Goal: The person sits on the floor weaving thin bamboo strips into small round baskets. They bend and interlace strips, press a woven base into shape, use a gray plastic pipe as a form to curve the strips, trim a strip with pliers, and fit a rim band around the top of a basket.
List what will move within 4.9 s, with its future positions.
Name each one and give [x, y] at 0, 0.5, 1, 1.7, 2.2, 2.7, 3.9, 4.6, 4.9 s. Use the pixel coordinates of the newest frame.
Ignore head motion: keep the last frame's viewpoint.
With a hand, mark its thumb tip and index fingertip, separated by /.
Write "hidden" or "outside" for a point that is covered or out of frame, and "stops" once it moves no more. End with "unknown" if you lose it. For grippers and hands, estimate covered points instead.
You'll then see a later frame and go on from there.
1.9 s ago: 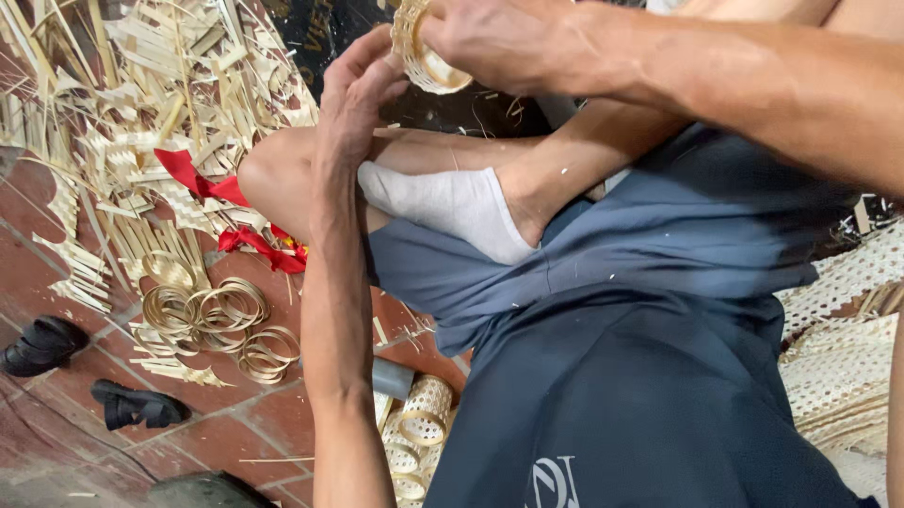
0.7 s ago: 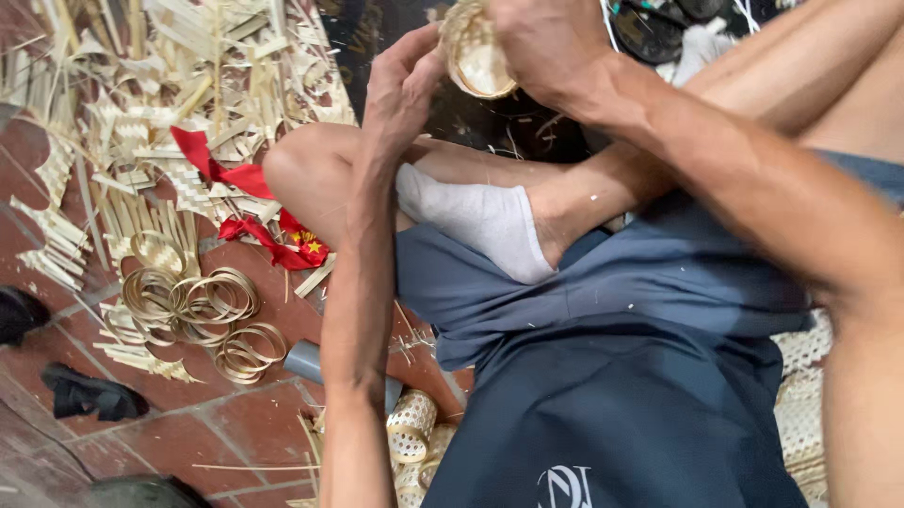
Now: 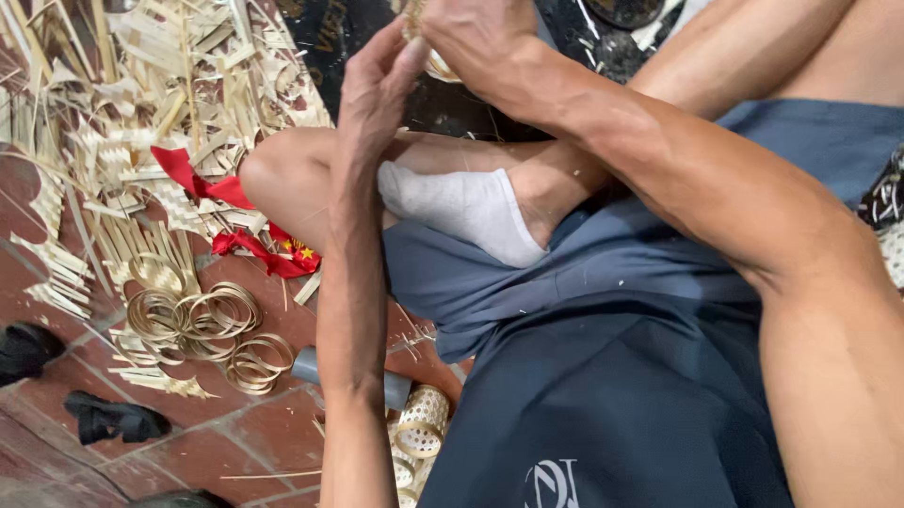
small round woven bamboo basket: [438, 40] [436, 36] [457, 50] [462, 48] outside outside [449, 24] [445, 21] [445, 17]
short flat bamboo strip: hidden hidden hidden [477, 3] hidden hidden hidden outside outside
left hand: [418, 46]/[416, 15] [419, 47]/[414, 17] [415, 44]/[414, 21] [419, 46]/[409, 7] [401, 27]/[356, 10] [438, 2]/[419, 5] [414, 56]/[409, 22] [407, 45]/[403, 37] [398, 43]/[397, 44]
right hand: [447, 21]/[450, 12] [434, 30]/[437, 16] [478, 84]/[474, 64] [522, 6]/[524, 18] [435, 40]/[442, 47] [417, 101]/[424, 99] [508, 42]/[523, 34] [484, 57]/[499, 55] [489, 5]/outside

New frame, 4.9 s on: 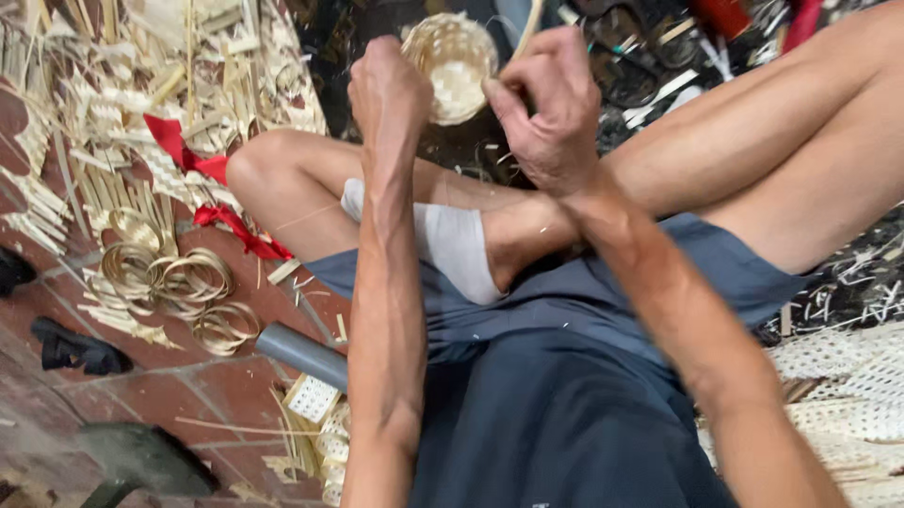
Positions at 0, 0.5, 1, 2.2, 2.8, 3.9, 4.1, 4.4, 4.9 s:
small round woven bamboo basket: [449, 68] [435, 73] [430, 77] [447, 58] [431, 61] hidden hidden [430, 77] [443, 81]
short flat bamboo strip: [531, 25] [452, 22] hidden hidden hidden hidden hidden hidden hidden
left hand: [404, 70]/[403, 68] [412, 73]/[400, 64] [409, 76]/[402, 67] [419, 60]/[418, 51] [421, 57]/[420, 66] [425, 77]/[416, 64] [418, 66]/[423, 57] [441, 104]/[435, 66] [453, 120]/[438, 68]
right hand: [485, 82]/[504, 80] [447, 63]/[453, 0] [467, 81]/[474, 66] [472, 76]/[478, 72] [439, 67]/[444, 50] [439, 120]/[440, 105] [444, 119]/[445, 104] [452, 107]/[454, 94] [476, 103]/[480, 89]

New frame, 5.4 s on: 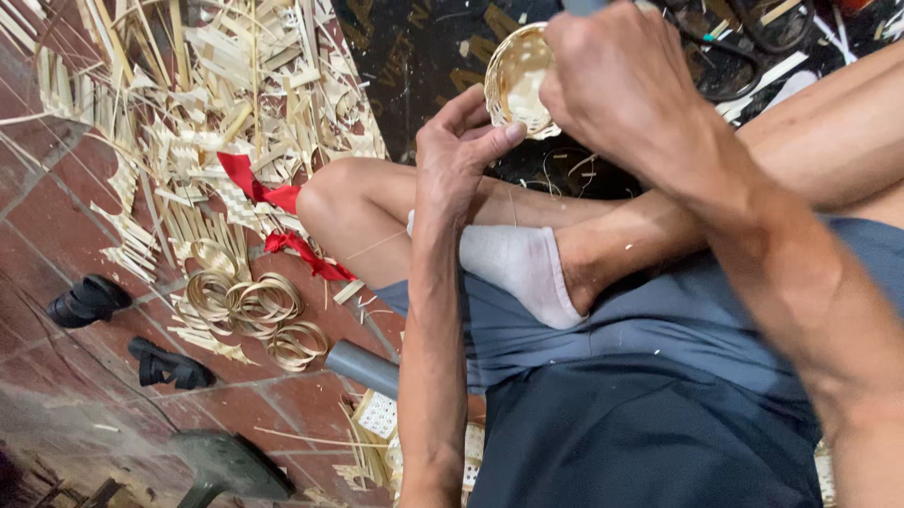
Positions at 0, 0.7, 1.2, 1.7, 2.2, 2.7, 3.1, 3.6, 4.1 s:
small round woven bamboo basket: [531, 82] [538, 89] [527, 97] [518, 92] [517, 98] [511, 102] [508, 106] [506, 104] [494, 101]
short flat bamboo strip: hidden [624, 28] [616, 38] [585, 20] [531, 15] [524, 31] [543, 40] [543, 48] [476, 79]
left hand: [519, 128]/[493, 83] [515, 130]/[485, 84] [511, 143]/[488, 87] [496, 111]/[479, 91] [500, 152]/[493, 116] [511, 169]/[514, 149] [506, 188]/[515, 146] [499, 184]/[510, 149] [501, 174]/[507, 149]
right hand: [556, 71]/[572, 61] [624, 43]/[627, 21] [592, 72]/[620, 30] [565, 88]/[585, 45] [532, 101]/[547, 48] [539, 112]/[547, 67] [554, 118]/[570, 63] [556, 120]/[575, 65] [526, 103]/[522, 86]

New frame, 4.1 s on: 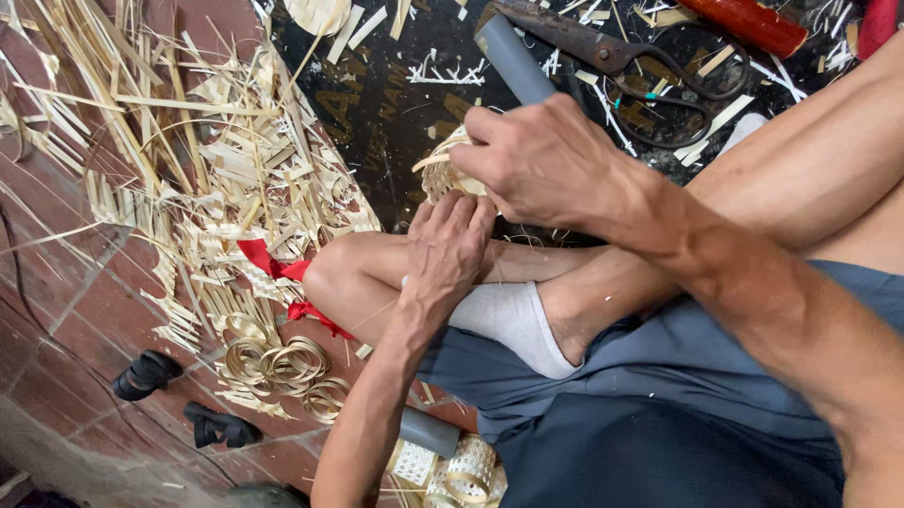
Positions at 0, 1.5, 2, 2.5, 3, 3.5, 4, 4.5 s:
small round woven bamboo basket: [460, 169] hidden [478, 190] [471, 177] [469, 178] [477, 153] [493, 112] [498, 104]
long gray plastic pipe: [520, 68] [520, 68] [520, 68] [520, 68] [520, 68] [520, 68] [550, 160] [480, 158]
left hand: [483, 228]/[484, 205] [495, 210]/[487, 191] [485, 222]/[481, 222] [490, 232]/[480, 224] [492, 245]/[484, 222] [495, 203]/[495, 201] [523, 157]/[527, 168] [532, 141]/[539, 158]
right hand: [485, 173]/[478, 159] [447, 192]/[454, 176] [461, 185]/[462, 162] [484, 173]/[492, 150] [494, 174]/[496, 157] [539, 107]/[563, 69] [500, 211]/[502, 131] [435, 176]/[424, 139]

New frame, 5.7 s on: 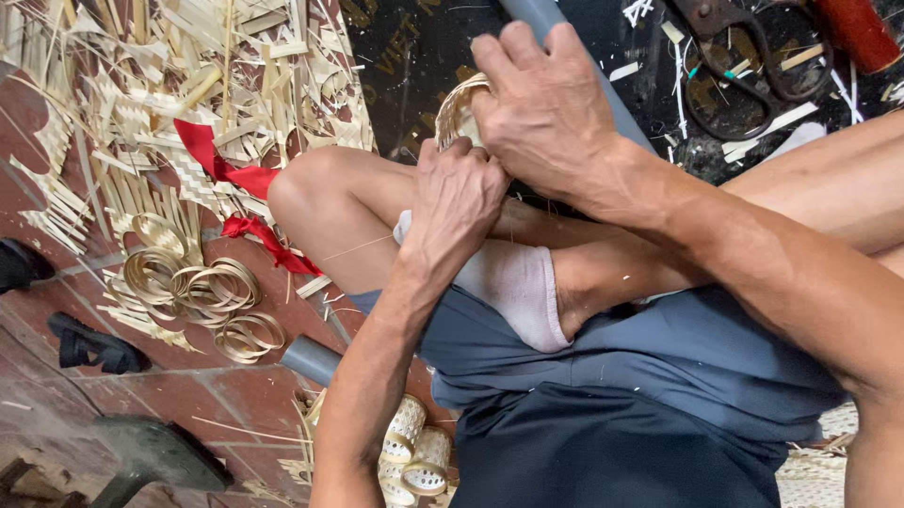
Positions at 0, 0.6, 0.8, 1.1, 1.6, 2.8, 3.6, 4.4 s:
small round woven bamboo basket: [477, 121] [478, 127] [474, 137] [464, 156] [476, 143] [489, 128] [453, 135] [465, 141]
left hand: [495, 181]/[487, 187] [495, 187]/[489, 183] [494, 193]/[483, 195] [499, 218]/[487, 230] [514, 195]/[509, 201] [516, 187]/[512, 185] [436, 196]/[423, 170] [481, 215]/[476, 194]
right hand: [492, 113]/[501, 93] [491, 126]/[496, 107] [491, 139]/[495, 119] [481, 144]/[492, 125] [489, 134]/[493, 117] [510, 123]/[520, 101] [497, 130]/[506, 122] [478, 153]/[484, 135]

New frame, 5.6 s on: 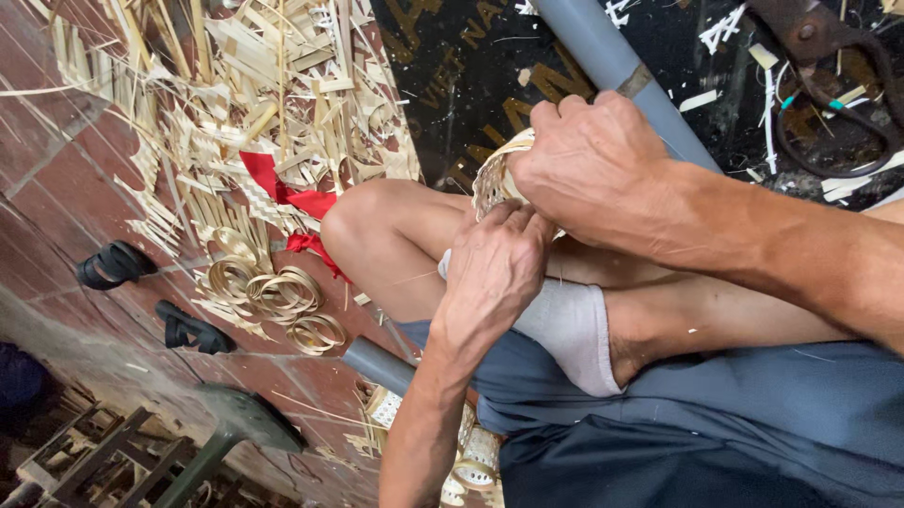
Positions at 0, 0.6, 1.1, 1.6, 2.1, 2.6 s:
small round woven bamboo basket: [520, 179] [501, 202] [494, 157] [542, 111] [572, 46] [572, 50]
long gray plastic pipe: [631, 82] [631, 82] [631, 82] [660, 86] [630, 101] [529, 168]
left hand: [541, 240]/[540, 230] [510, 261]/[512, 251] [516, 243]/[524, 211] [540, 171]/[529, 184] [581, 104]/[575, 121] [581, 92]/[580, 85]
right hand: [551, 190]/[552, 168] [520, 240]/[508, 207] [506, 159]/[497, 132] [596, 17]/outside [558, 267]/[585, 193] [524, 218]/[534, 167]

